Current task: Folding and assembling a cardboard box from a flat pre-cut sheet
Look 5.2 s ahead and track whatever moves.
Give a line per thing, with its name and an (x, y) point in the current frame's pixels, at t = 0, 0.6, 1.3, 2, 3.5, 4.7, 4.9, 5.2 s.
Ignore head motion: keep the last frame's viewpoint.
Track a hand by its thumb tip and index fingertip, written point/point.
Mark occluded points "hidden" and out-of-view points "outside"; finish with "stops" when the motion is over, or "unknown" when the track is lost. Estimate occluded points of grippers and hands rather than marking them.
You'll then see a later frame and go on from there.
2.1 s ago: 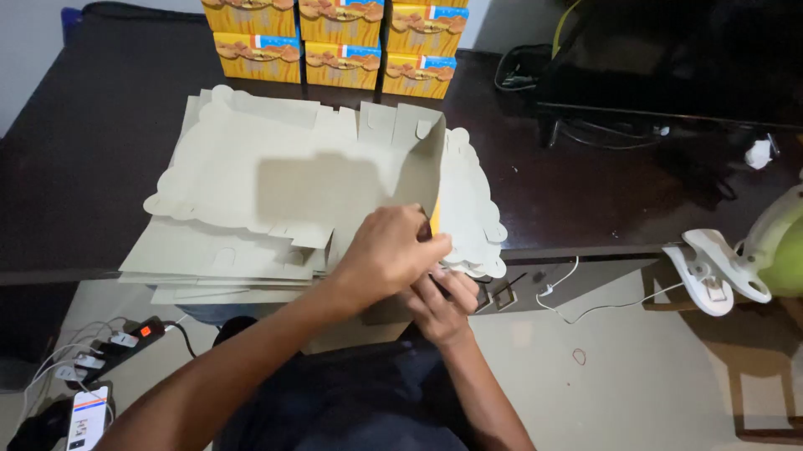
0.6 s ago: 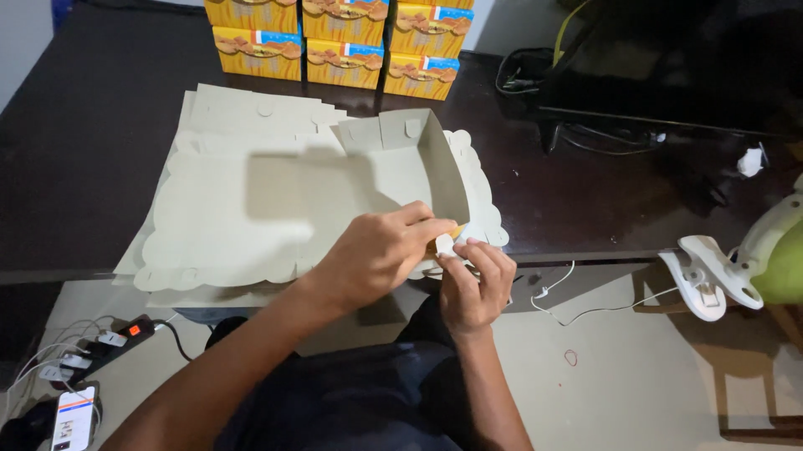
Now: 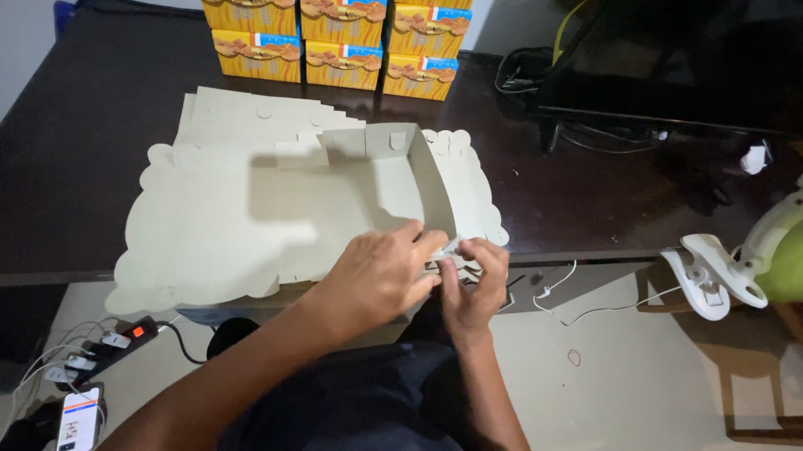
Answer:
yellow and blue printed cardboard box: (307, 213) (302, 209) (283, 217) (310, 221) (367, 163) (371, 163) (370, 170) (395, 174)
left hand: (433, 278)/(439, 246) (439, 258)/(431, 249) (347, 294)/(341, 208) (355, 283)/(368, 269) (437, 227)/(437, 222) (435, 233)/(442, 207) (419, 258)/(463, 202) (420, 234)/(422, 237)
right hand: (446, 252)/(466, 243) (432, 248)/(447, 240) (446, 246)/(471, 211) (418, 235)/(394, 242) (396, 252)/(393, 263) (393, 273)/(386, 260) (381, 269)/(390, 258) (388, 274)/(382, 266)

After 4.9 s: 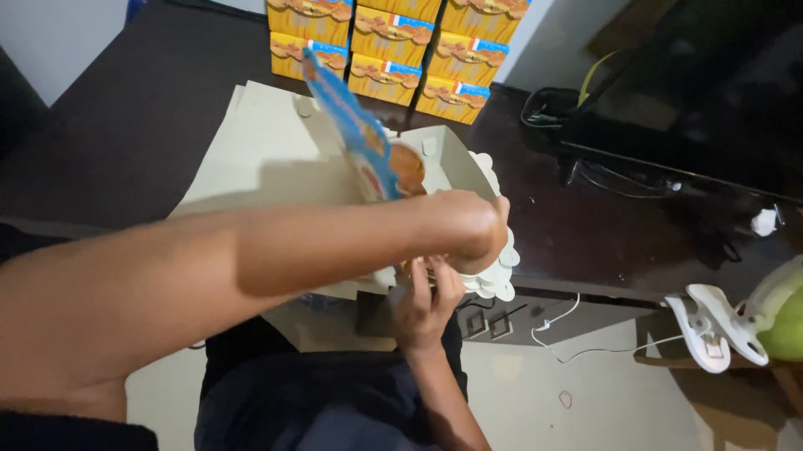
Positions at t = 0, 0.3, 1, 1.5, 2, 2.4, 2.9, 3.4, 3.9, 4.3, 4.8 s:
yellow and blue printed cardboard box: (408, 175) (429, 183) (386, 182) (367, 165) (395, 164) (412, 176) (405, 176) (407, 173) (404, 172) (407, 170) (414, 172)
left hand: (442, 264)/(488, 218) (444, 242)/(444, 246) (324, 217)/(323, 219) (468, 250)/(420, 236) (360, 257)/(392, 256) (363, 261)/(406, 259) (370, 261)/(406, 253) (376, 245)/(402, 249) (374, 240)/(397, 243) (368, 252)/(391, 256) (364, 260)/(393, 259)
right hand: (406, 269)/(418, 258) (411, 275)/(407, 266) (481, 262)/(497, 235) (429, 271)/(435, 249) (455, 267)/(452, 243) (433, 267)/(435, 267) (416, 264)/(415, 258) (419, 261)/(423, 257) (415, 253)/(429, 254) (430, 238)/(432, 245) (435, 234)/(436, 237)

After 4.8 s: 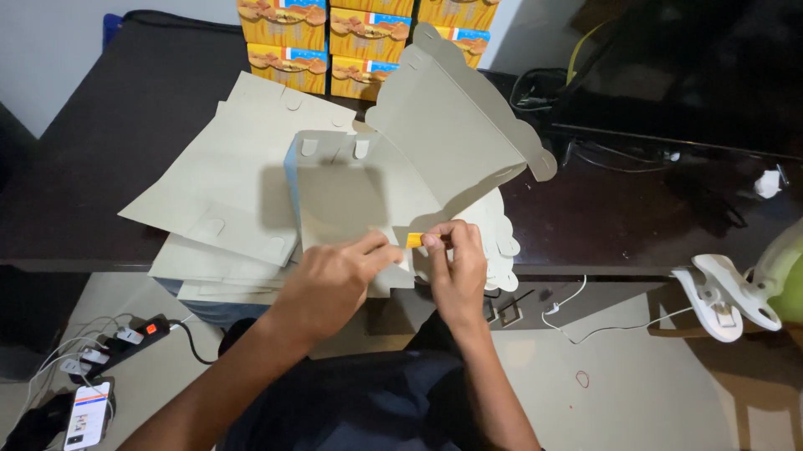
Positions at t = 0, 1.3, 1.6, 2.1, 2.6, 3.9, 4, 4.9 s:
yellow and blue printed cardboard box: (401, 175) (386, 165) (381, 165) (375, 166) (371, 172) (379, 180) (380, 182) (375, 177)
left hand: (358, 270)/(387, 266) (404, 247)/(400, 235) (413, 243)/(399, 239) (395, 239)/(391, 236) (392, 251)/(389, 255) (410, 253)/(407, 267) (407, 261)/(401, 278) (401, 249)/(392, 242)
right hand: (429, 236)/(431, 239) (426, 234)/(429, 210) (422, 252)/(447, 221) (401, 269)/(390, 266) (404, 269)/(403, 267) (412, 277)/(413, 276) (416, 273)/(418, 273) (394, 276)/(416, 240)

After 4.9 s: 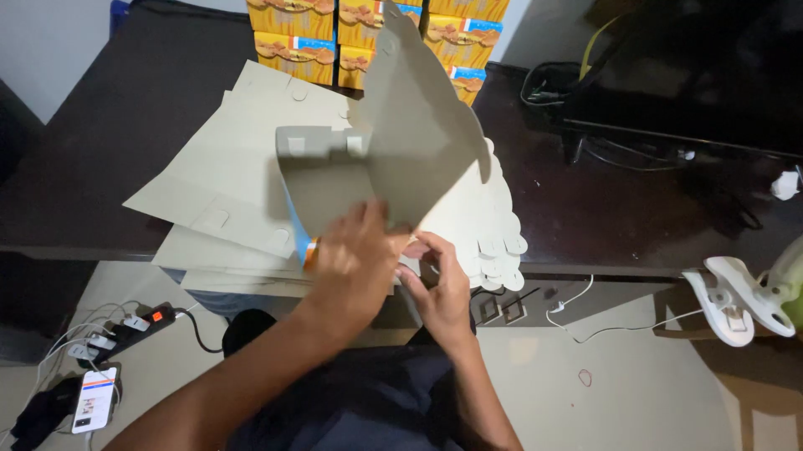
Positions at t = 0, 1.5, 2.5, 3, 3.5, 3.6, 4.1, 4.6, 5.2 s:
yellow and blue printed cardboard box: (383, 169) (432, 148) (420, 135) (423, 133) (424, 121) (423, 128) (415, 135) (438, 156) (446, 161)
left hand: (408, 243)/(398, 236) (372, 132)/(374, 119) (366, 111)/(356, 123) (362, 110)/(360, 130) (387, 44)/(361, 7) (381, 31)/(366, 6) (360, 67)/(346, 34) (386, 160)/(410, 93) (375, 167)/(425, 109)
right hand: (400, 270)/(422, 234) (448, 206)/(498, 125) (454, 123)/(477, 110) (472, 108)/(481, 114) (479, 105)/(493, 123) (475, 93)/(490, 109) (531, 97)/(581, 73) (390, 166)/(410, 122) (401, 159)/(423, 136)

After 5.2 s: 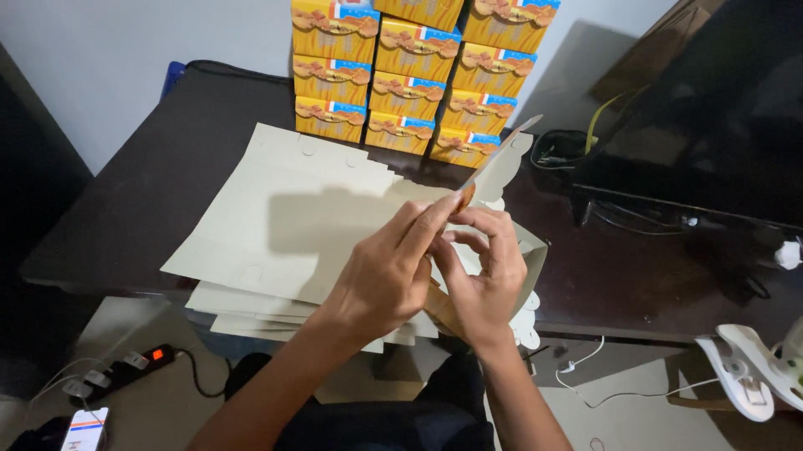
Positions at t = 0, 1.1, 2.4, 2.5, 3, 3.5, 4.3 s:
yellow and blue printed cardboard box: (477, 238) (479, 238) (464, 247) (465, 247) (468, 248) (467, 247) (461, 249)
left hand: (410, 240)/(463, 195) (412, 243)/(463, 202) (388, 294)/(407, 281) (390, 296)/(409, 280) (416, 312)/(410, 278) (421, 326)/(413, 274) (420, 320)/(413, 276)
right hand: (432, 231)/(455, 213) (441, 229)/(458, 218) (452, 231)/(475, 221) (452, 232)/(476, 221) (456, 233)/(480, 222) (459, 233)/(484, 222) (462, 229)/(484, 223)

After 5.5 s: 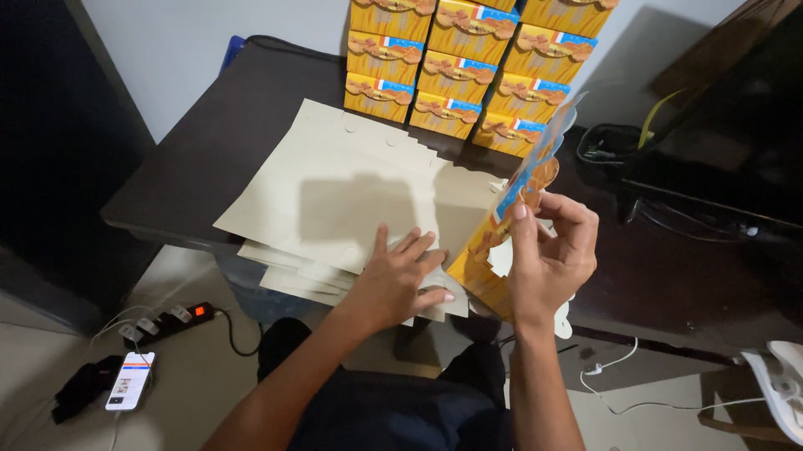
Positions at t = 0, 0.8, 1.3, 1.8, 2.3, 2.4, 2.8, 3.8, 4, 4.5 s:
yellow and blue printed cardboard box: (512, 225) (515, 225) (515, 224) (511, 221) (505, 223) (507, 227) (506, 237) (477, 203) (473, 203) (478, 208)
left hand: (448, 295)/(445, 254) (449, 296)/(444, 255) (450, 296)/(445, 254) (446, 278)/(442, 250) (482, 222)/(486, 167) (504, 218)/(519, 161) (574, 206)/(565, 207) (560, 189)/(554, 185) (553, 206)/(551, 204) (531, 202)/(536, 229)
right hand: (523, 203)/(545, 202) (531, 203)/(549, 204) (528, 208)/(547, 206) (534, 214)/(555, 212) (530, 222)/(553, 219) (526, 225)/(552, 219) (533, 236)/(553, 229) (553, 237)/(566, 246) (545, 234)/(560, 240) (548, 231)/(561, 244)

